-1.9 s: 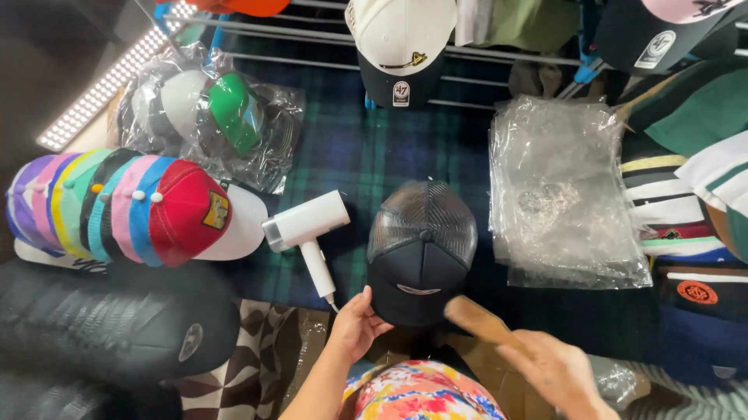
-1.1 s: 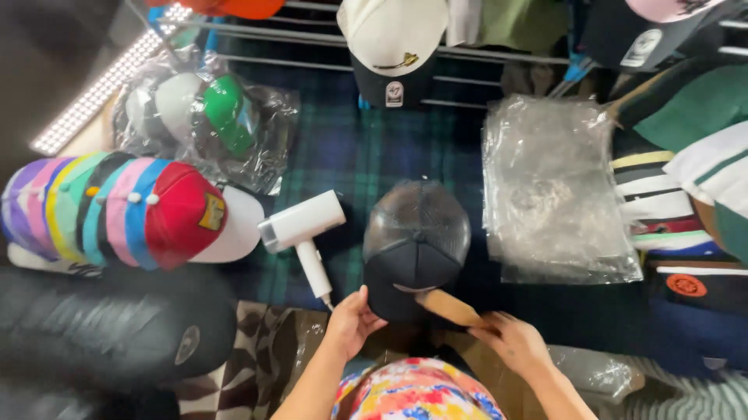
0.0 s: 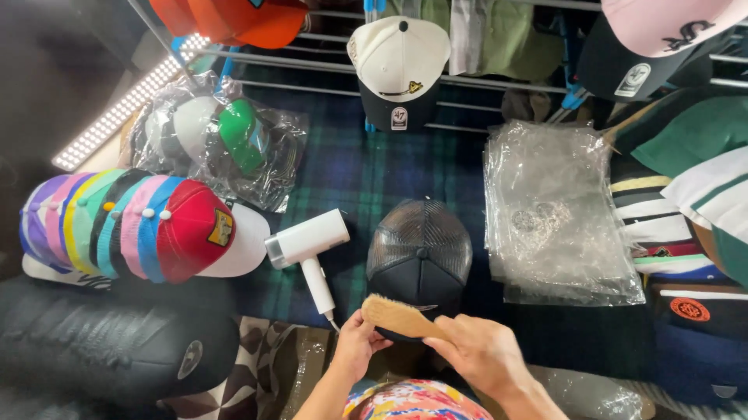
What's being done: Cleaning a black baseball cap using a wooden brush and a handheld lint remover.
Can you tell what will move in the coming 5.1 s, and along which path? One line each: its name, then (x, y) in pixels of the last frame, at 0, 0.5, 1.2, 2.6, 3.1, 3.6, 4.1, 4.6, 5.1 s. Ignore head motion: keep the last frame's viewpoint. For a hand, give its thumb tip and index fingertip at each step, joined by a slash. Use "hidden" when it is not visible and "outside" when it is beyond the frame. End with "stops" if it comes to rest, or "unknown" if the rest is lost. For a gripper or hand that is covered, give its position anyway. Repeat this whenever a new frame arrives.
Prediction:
wooden brush: (406, 320) (473, 260) (479, 289) (503, 310) stops
white handheld lint remover: (309, 245) (309, 245) (309, 245) (436, 210) (482, 213) (433, 204) (459, 180) (378, 170) (471, 182)
left hand: (375, 311)/(373, 322) (408, 307)/(394, 281) (432, 308)/(427, 285) (397, 226)/(394, 211) (436, 220)/(440, 205) (391, 218)/(388, 201) (421, 190)/(420, 180) (357, 184)/(349, 185) (435, 190)/(434, 183)
right hand: (441, 332)/(447, 322) (482, 297)/(478, 307) (485, 300)/(491, 316) (408, 301)/(409, 284) (404, 301)/(410, 285) (403, 301)/(409, 284) (403, 302)/(410, 285) (401, 301)/(408, 285) (403, 302)/(410, 279)

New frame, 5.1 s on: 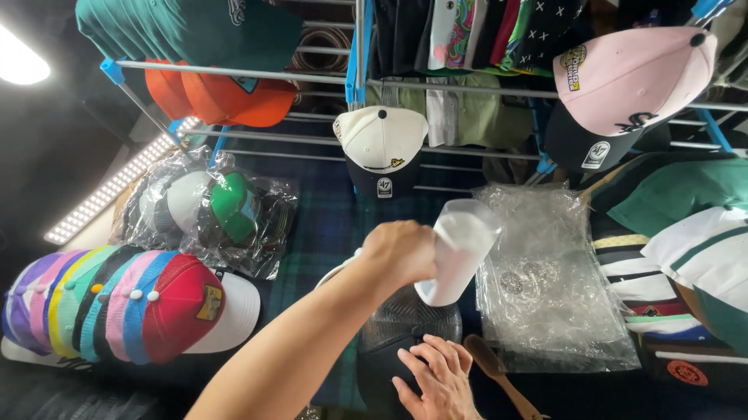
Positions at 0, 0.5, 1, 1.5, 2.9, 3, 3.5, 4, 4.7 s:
white handheld lint remover: (456, 254) (446, 275) (395, 245) (314, 325) (351, 253) (358, 248) (384, 232) (376, 238) (433, 257)
left hand: (421, 265)/(420, 256) (409, 283)/(403, 274) (364, 267)/(362, 263) (311, 355)/(309, 356) (329, 276)/(326, 273) (332, 267)/(331, 264) (360, 247)/(355, 240) (351, 251)/(348, 248) (397, 280)/(389, 264)
right hand: (396, 377)/(401, 352) (401, 377)/(402, 354) (411, 353)/(412, 330) (412, 342)/(420, 304) (410, 348)/(419, 305) (410, 348)/(419, 305) (408, 348)/(420, 307) (407, 346)/(419, 304) (407, 350)/(420, 324)

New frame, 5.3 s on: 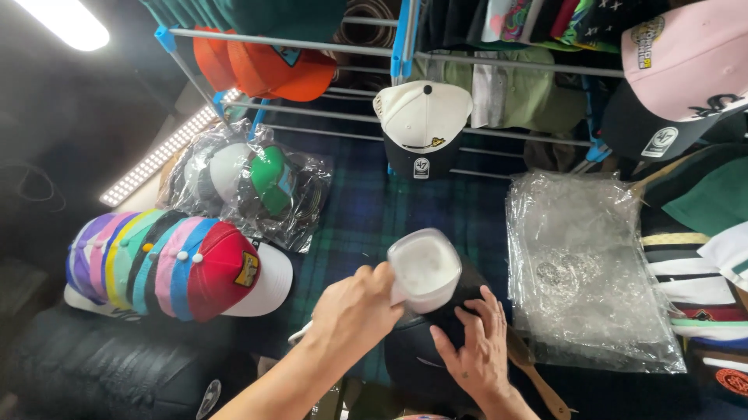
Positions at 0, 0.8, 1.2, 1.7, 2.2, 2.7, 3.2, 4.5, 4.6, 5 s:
white handheld lint remover: (423, 273) (346, 320) (349, 310) (360, 259) (426, 233) (471, 248) (500, 276) (509, 265) (494, 243) (495, 238)
left hand: (389, 303)/(378, 289) (346, 351)/(341, 346) (349, 335)/(346, 340) (346, 285)/(344, 282) (387, 255)/(391, 244) (477, 300)/(467, 282) (460, 339)/(446, 305) (473, 329)/(452, 301) stops
right hand: (435, 329)/(458, 312) (439, 333)/(459, 316) (440, 333)/(460, 316) (438, 334)/(458, 315) (436, 333)/(458, 315) (486, 316)/(465, 301) (514, 316)/(518, 293) (522, 303)/(532, 286) (510, 270)/(523, 256) (516, 236)/(523, 255)

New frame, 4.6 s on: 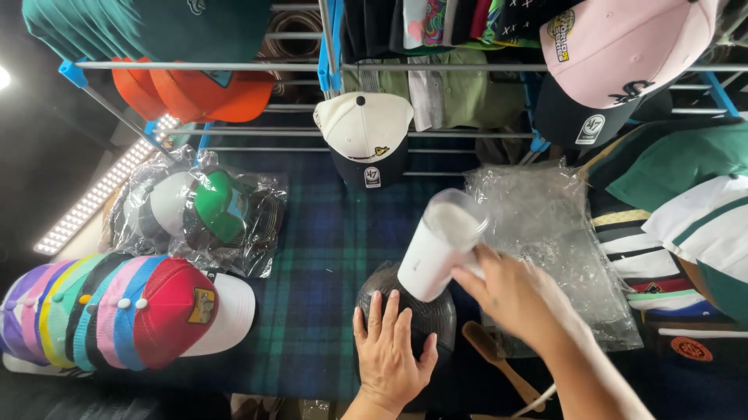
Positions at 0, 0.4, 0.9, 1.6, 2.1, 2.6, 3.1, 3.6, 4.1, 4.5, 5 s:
white handheld lint remover: (442, 247) (448, 239) (496, 289) (512, 341) (506, 339) (515, 346) (467, 256) (471, 292) (453, 296) (438, 261) (509, 308)
left hand: (433, 334)/(409, 309) (431, 337)/(408, 310) (431, 332)/(407, 306) (414, 324)/(400, 291) (412, 324)/(396, 288) (413, 325)/(394, 291) (414, 323)/(392, 290) (403, 317)/(390, 286) (403, 322)/(389, 286) (409, 329)/(392, 286) (421, 320)/(409, 270)
right hand: (458, 274)/(472, 256) (466, 235)/(477, 252) (509, 328)/(510, 320) (520, 367)/(511, 368) (515, 358)/(501, 367) (527, 372)/(510, 375) (486, 282)/(488, 273) (483, 335)/(502, 315) (466, 345)/(484, 313) (456, 294)/(469, 269) (533, 344)/(527, 335)

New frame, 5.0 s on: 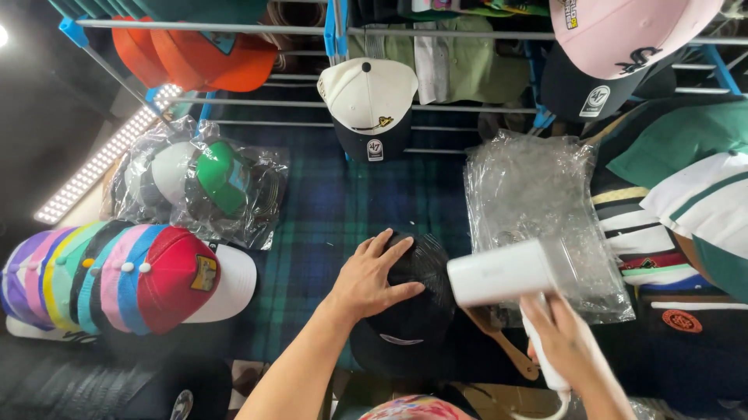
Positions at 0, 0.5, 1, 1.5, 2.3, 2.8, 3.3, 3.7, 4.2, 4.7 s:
white handheld lint remover: (506, 275) (478, 372) (363, 373) (411, 389) (408, 383) (424, 378) (468, 379) (374, 377) (438, 375) (497, 374)
left hand: (420, 282)/(409, 237) (357, 333)/(368, 332) (354, 337)/(362, 348) (361, 333)/(361, 346) (355, 334)/(379, 338) (360, 335)/(363, 348) (359, 336)/(381, 338) (345, 332)/(368, 347) (365, 330)/(371, 339) (364, 333)/(371, 344)
right hand: (528, 309)/(522, 302) (521, 394)/(514, 366) (391, 402)/(395, 370) (442, 413)/(451, 394) (432, 407)/(442, 388) (460, 399)/(460, 379) (496, 385)/(489, 362) (402, 400)/(416, 384) unknown

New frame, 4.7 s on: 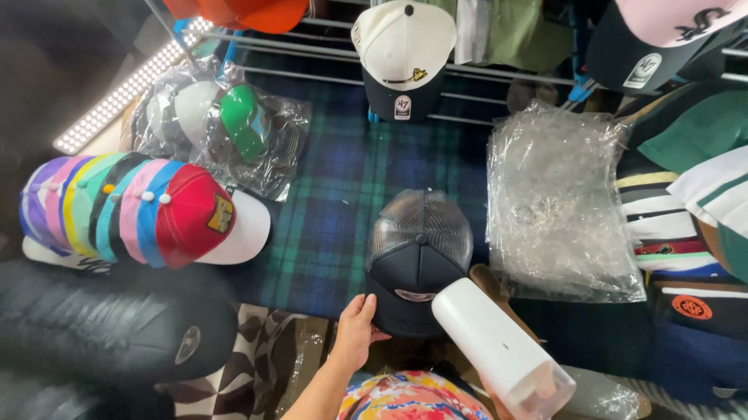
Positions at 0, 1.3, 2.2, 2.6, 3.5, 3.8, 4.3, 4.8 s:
white handheld lint remover: (500, 348) hidden (377, 305) (443, 289) (362, 331) (369, 331) (433, 283) (353, 332)
left hand: (373, 296)/(378, 308) (371, 298)/(375, 311) (395, 406)/(393, 385) (420, 317)/(395, 301) (360, 333)/(351, 325) (353, 340)/(347, 331) (396, 300)/(385, 296) (364, 324)/(350, 329)

